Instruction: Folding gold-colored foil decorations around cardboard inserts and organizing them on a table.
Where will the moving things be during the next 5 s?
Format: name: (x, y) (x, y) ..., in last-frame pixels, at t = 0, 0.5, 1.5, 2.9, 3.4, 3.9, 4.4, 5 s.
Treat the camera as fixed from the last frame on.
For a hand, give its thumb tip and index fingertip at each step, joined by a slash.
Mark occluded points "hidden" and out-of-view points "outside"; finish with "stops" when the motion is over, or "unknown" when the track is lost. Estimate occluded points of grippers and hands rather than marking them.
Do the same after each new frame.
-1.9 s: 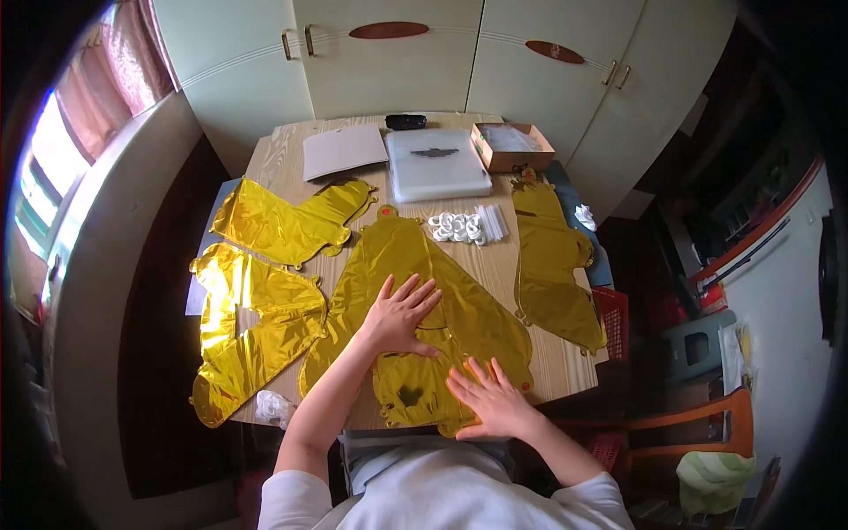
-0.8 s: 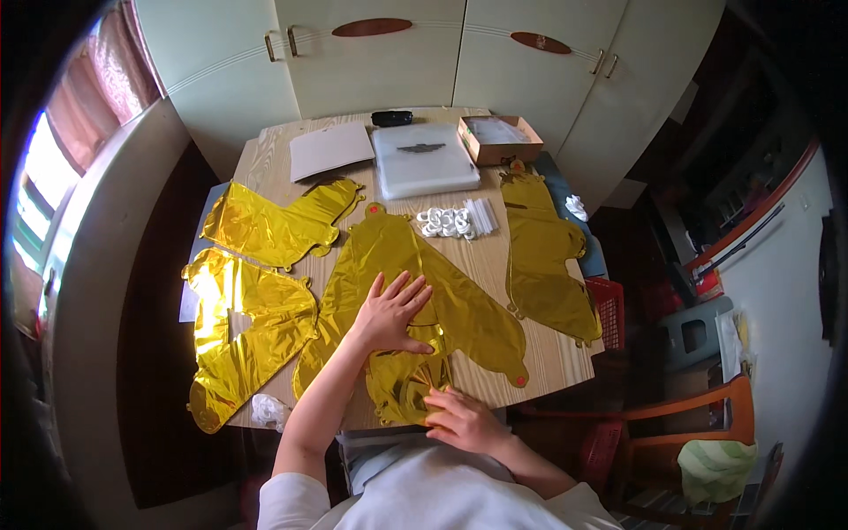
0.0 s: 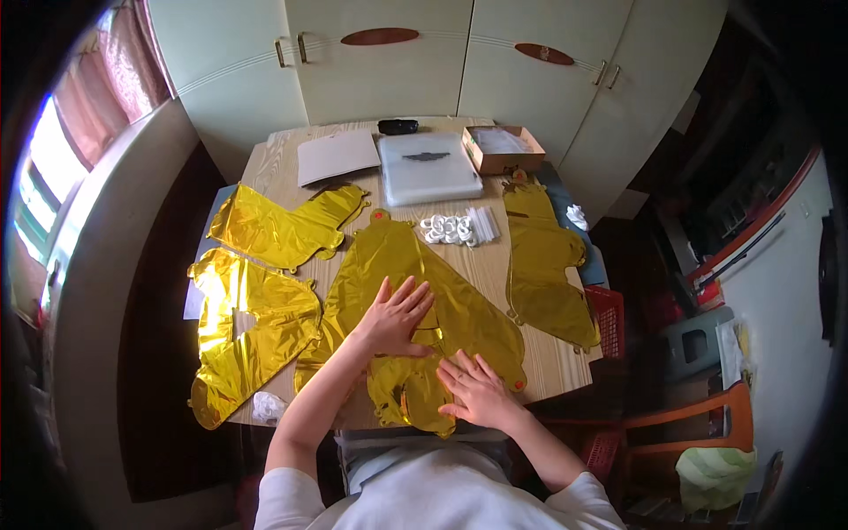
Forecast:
right hand: (441, 408)/(442, 369) (441, 412)/(439, 368) (461, 383)/(461, 349) (508, 357)/(522, 344) (417, 372)/(427, 359) (414, 374)/(415, 361) (454, 371)/(447, 357) (458, 372)/(450, 360)

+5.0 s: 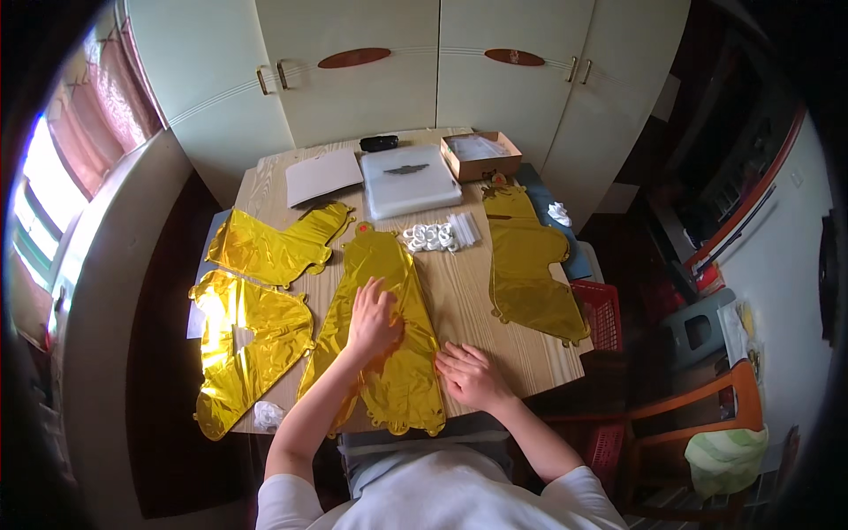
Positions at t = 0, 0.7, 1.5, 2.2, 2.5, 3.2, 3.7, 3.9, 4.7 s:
left hand: (399, 316)/(392, 296) (443, 344)/(433, 306) (436, 332)/(423, 298) (429, 296)/(407, 264) (426, 313)/(413, 278) (427, 312)/(410, 289) (427, 317)/(406, 276) (424, 317)/(404, 269) (424, 323)/(407, 262)

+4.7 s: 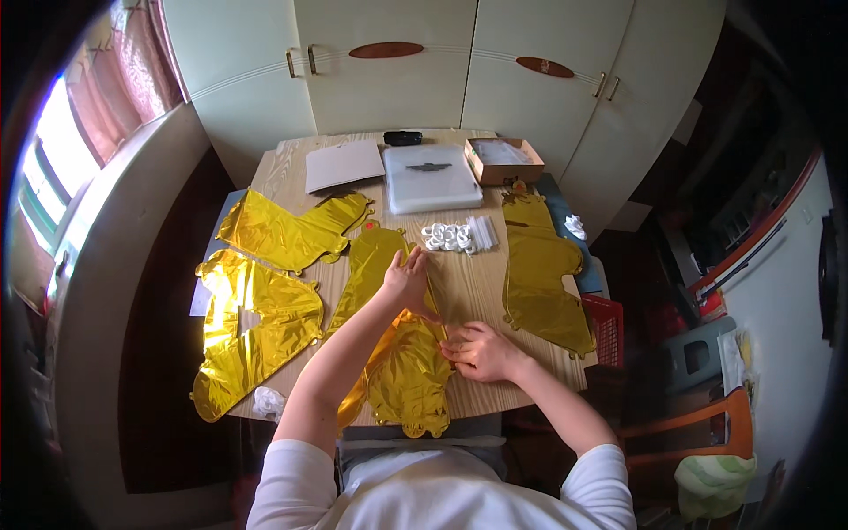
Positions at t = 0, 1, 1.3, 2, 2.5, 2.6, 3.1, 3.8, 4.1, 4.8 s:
left hand: (434, 322)/(422, 259) (426, 271)/(407, 226) (421, 257)/(402, 219) (366, 391)/(360, 356) (387, 385)/(380, 348) (389, 384)/(382, 347) (384, 360)/(376, 326) (388, 362)/(382, 328) (376, 360)/(368, 327) (374, 355)/(363, 317)
right hand: (459, 363)/(446, 352) (466, 379)/(449, 368) (464, 376)/(451, 367) (450, 347)/(449, 322) (446, 350)/(446, 322) (445, 352)/(446, 321) (442, 358)/(442, 321) (440, 360)/(441, 321) (428, 343)/(431, 305) unknown

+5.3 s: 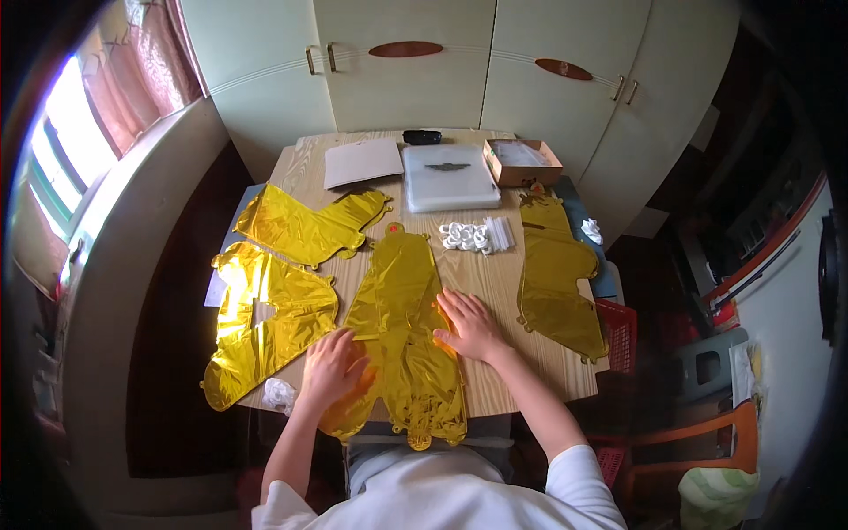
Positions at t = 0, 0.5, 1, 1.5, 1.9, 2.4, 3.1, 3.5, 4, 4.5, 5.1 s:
left hand: (363, 362)/(349, 334) (330, 424)/(332, 420) (420, 415)/(416, 407) (390, 413)/(382, 406) (410, 421)/(402, 417) (440, 418)/(432, 405) (403, 355)/(390, 310) (399, 338)/(378, 289) (403, 360)/(387, 306) (401, 361)/(390, 305) (399, 345)/(384, 291)
right hand: (433, 333)/(440, 294) (431, 357)/(424, 324) (432, 348)/(428, 321) (400, 351)/(393, 340) (388, 336)/(377, 325) (422, 357)/(423, 338) (433, 357)/(428, 355) stops

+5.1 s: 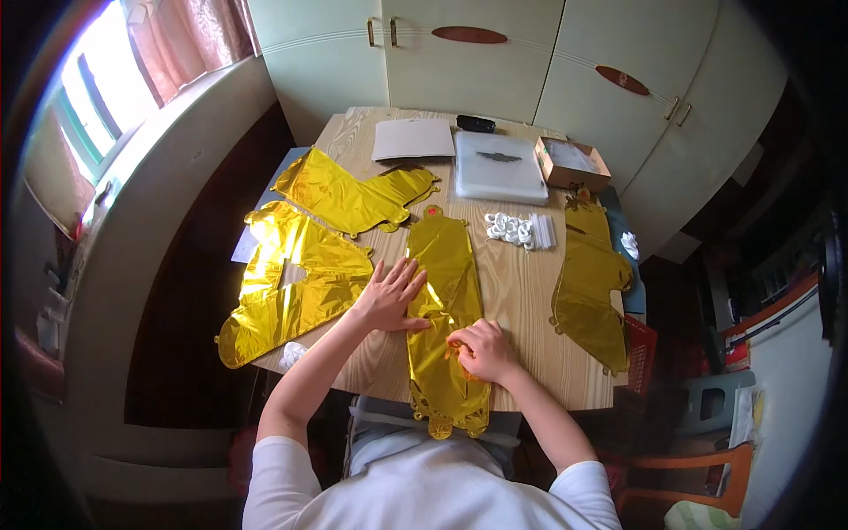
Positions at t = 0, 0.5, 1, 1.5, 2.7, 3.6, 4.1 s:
gold foil letter A balloon: (445, 318) (445, 319) (445, 318) (445, 317) (445, 317) (446, 318) (464, 316)
right hand: (465, 346)/(455, 341) (464, 347)/(455, 340) (465, 348)/(454, 339) (465, 348)/(454, 340) (425, 393)/(405, 373) (423, 398)/(405, 377) (432, 405)/(422, 374)

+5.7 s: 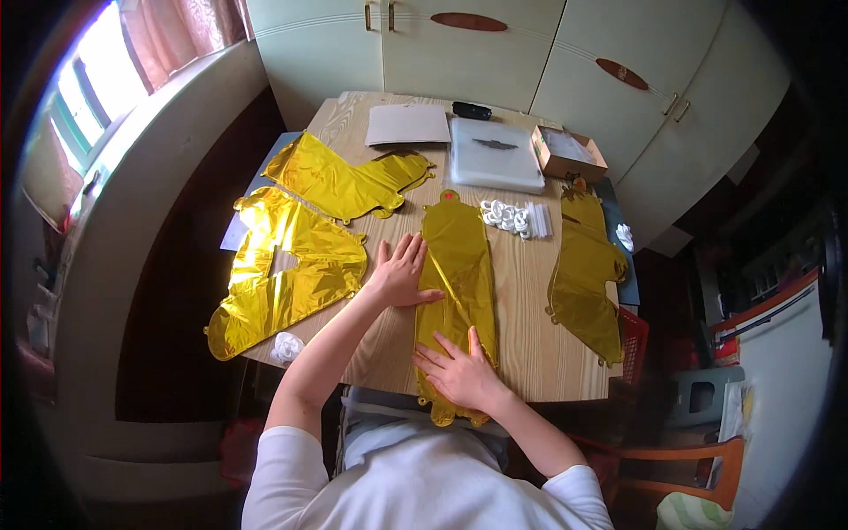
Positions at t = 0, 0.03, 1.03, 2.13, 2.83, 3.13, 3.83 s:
right hand: (430, 379)/(414, 358) (431, 379)/(414, 358) (429, 381)/(412, 361) (502, 410)/(495, 414) (484, 414)/(479, 423) (487, 418)/(481, 427) (499, 405)/(486, 418)

